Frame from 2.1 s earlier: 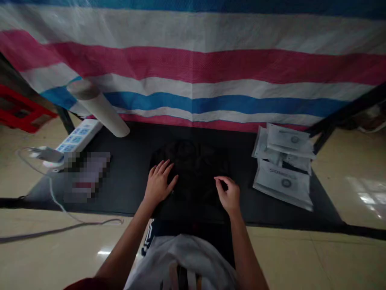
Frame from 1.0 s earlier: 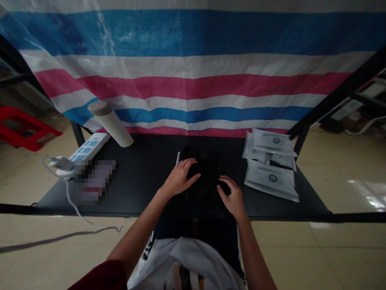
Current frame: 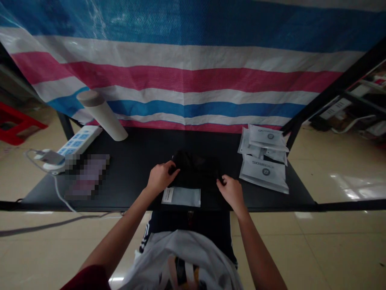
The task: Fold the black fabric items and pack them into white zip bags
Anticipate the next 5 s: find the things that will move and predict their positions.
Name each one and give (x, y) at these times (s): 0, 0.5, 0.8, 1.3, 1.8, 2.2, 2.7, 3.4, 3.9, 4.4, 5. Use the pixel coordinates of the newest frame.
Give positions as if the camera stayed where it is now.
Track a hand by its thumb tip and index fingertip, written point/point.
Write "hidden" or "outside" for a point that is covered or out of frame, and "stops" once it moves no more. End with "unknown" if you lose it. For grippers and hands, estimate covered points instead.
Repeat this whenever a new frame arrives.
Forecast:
black fabric garment: (197, 170) (196, 171) (193, 172) (197, 179) (196, 177) (196, 172) (197, 171) (201, 169) (204, 171) (202, 175) (209, 171)
white translucent zip bag: (182, 196) (182, 196) (182, 196) (182, 196) (179, 177) (178, 178) (186, 197) (187, 194) (177, 193) (170, 176) (172, 170)
left hand: (179, 171)/(175, 168) (176, 168)/(175, 160) (176, 168)/(177, 169) (176, 196)/(183, 185) (185, 209)/(193, 192) (182, 197)/(191, 190) (190, 178)/(188, 169) (190, 180)/(186, 167) (197, 187)/(183, 190) (182, 187)/(179, 185) (174, 188)/(178, 183)
right hand: (218, 179)/(219, 182) (214, 173)/(216, 161) (219, 174)/(216, 171) (224, 183)/(219, 180) (207, 187)/(199, 171) (190, 208)/(189, 184) (197, 178)/(205, 164) (202, 168)/(203, 163) (211, 164)/(209, 160) (202, 179)/(206, 171) (213, 169)/(213, 162)

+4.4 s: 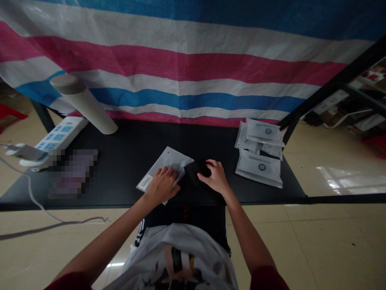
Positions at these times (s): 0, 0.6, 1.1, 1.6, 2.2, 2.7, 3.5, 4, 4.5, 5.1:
black fabric garment: (198, 171) (205, 167) (186, 178) (187, 173) (187, 166) (181, 163) (177, 168) (189, 189) (191, 179) (272, 146)
white translucent zip bag: (165, 172) (166, 166) (173, 158) (173, 159) (175, 163) (170, 166) (169, 173) (183, 193) (183, 179) (273, 149)
left hand: (178, 184)/(174, 181) (169, 185)/(173, 179) (170, 174)/(171, 173) (177, 173)/(178, 172) (183, 178)/(189, 173) (188, 195)/(190, 179) (186, 194)/(188, 192) (196, 226)/(200, 225) (191, 208)/(198, 209) (177, 194)/(180, 186)
right hand: (198, 174)/(202, 167) (209, 165)/(210, 157) (192, 183)/(185, 172) (192, 170)/(189, 163) (187, 169)/(190, 158) (195, 174)/(191, 172) (187, 185)/(190, 194) (198, 165)/(198, 172) (195, 179)/(192, 178) (276, 162)/(275, 161)

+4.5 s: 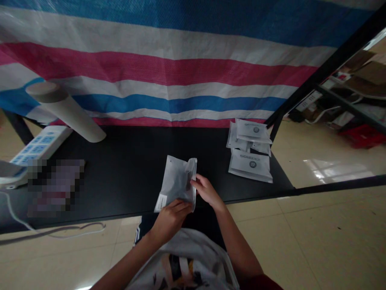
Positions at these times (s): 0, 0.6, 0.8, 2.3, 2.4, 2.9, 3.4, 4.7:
black fabric garment: (186, 182) (259, 144) hidden hidden hidden hidden hidden hidden
white translucent zip bag: (177, 183) (260, 147) (257, 149) (248, 160) stops
white translucent zip bag: (250, 165) (250, 165) (250, 165) (169, 196) (168, 196) (167, 176) (167, 173) (183, 190)
left hand: (187, 211)/(194, 211) (172, 198)/(175, 190) (176, 200)/(178, 194) (187, 165)/(187, 169) (186, 164)/(187, 167) (181, 147)/(182, 150) (172, 169)/(167, 156) (171, 175)/(164, 158)
right hand: (189, 181)/(187, 180) (264, 159)/(264, 157) (255, 161)/(256, 158) (188, 169)/(190, 177) (187, 166)/(188, 173) (183, 195)/(183, 202) (186, 177)/(182, 177) (195, 171)/(197, 159)

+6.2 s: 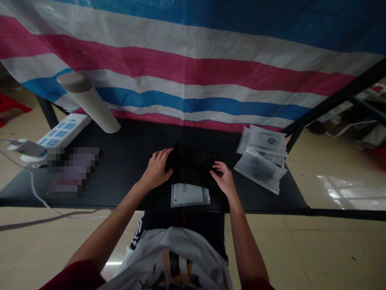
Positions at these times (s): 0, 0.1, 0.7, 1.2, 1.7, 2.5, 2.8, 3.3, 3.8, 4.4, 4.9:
black fabric garment: (192, 166) (192, 166) (197, 166) (194, 166) (187, 170) (182, 177) (184, 166) stops
left hand: (170, 168)/(173, 149) (176, 163)/(178, 146) (183, 160)/(194, 157) (181, 155)/(181, 152) (165, 169)/(167, 165) (175, 196)/(172, 172) (175, 185)/(167, 158) (173, 171)/(167, 153) (168, 166)/(164, 154) (164, 163)/(162, 155) (165, 164)/(163, 156)
right hand: (211, 171)/(214, 163) (211, 171)/(214, 162) (217, 174)/(220, 168) (223, 169)/(221, 167) (208, 174)/(207, 174) (200, 175)/(205, 170) (200, 168)/(207, 161) (201, 167)/(208, 159) (201, 167)/(207, 159) (208, 164)/(208, 161) (208, 164)/(208, 161)

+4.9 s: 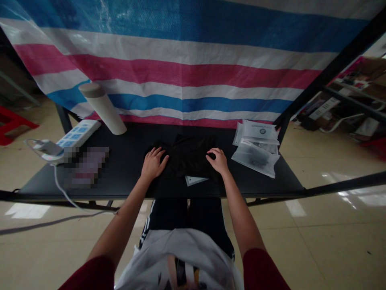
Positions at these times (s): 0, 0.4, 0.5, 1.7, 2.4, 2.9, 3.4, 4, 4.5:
black fabric garment: (186, 157) (186, 158) (186, 159) (187, 158) (187, 159) (182, 159) (198, 155) (193, 159) (192, 158)
left hand: (168, 157)/(165, 152) (168, 159)/(165, 152) (168, 159)/(165, 152) (161, 158)/(160, 155) (161, 158)/(160, 156) (149, 158)/(136, 155) (189, 149)/(188, 141) (175, 175)/(180, 172) (176, 155)/(171, 150)
right hand: (207, 156)/(207, 154) (208, 155)/(208, 154) (208, 155)/(208, 154) (214, 154)/(212, 154) (214, 154)/(212, 154) (214, 154)/(211, 154) (216, 152)/(213, 151) (217, 181)/(211, 174) (211, 155)/(214, 152)

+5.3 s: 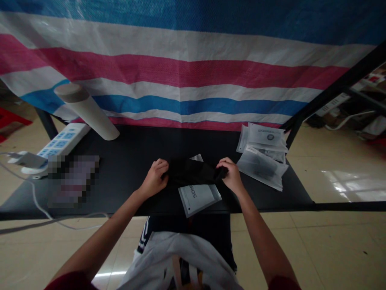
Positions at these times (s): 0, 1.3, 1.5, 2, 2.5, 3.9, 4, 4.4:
white translucent zip bag: (198, 193) (196, 193) (195, 195) (187, 218) (187, 218) (163, 177) (160, 176) (160, 173)
black fabric garment: (192, 172) (193, 187) (190, 187) (190, 186) (189, 177) (196, 167) (194, 169) (189, 190)
left hand: (166, 175)/(168, 177) (178, 209)/(188, 200) (185, 225)/(192, 208) (186, 203)/(186, 194) (186, 179)/(184, 172) (168, 186)/(164, 176) (179, 187)/(174, 179) (171, 190)/(170, 186)
right hand: (220, 171)/(215, 170) (197, 211)/(194, 189) (189, 230)/(186, 202) (192, 208)/(194, 191) (195, 201)/(188, 189) (198, 167)/(202, 159) (196, 172)/(200, 164) (195, 195)/(193, 184)

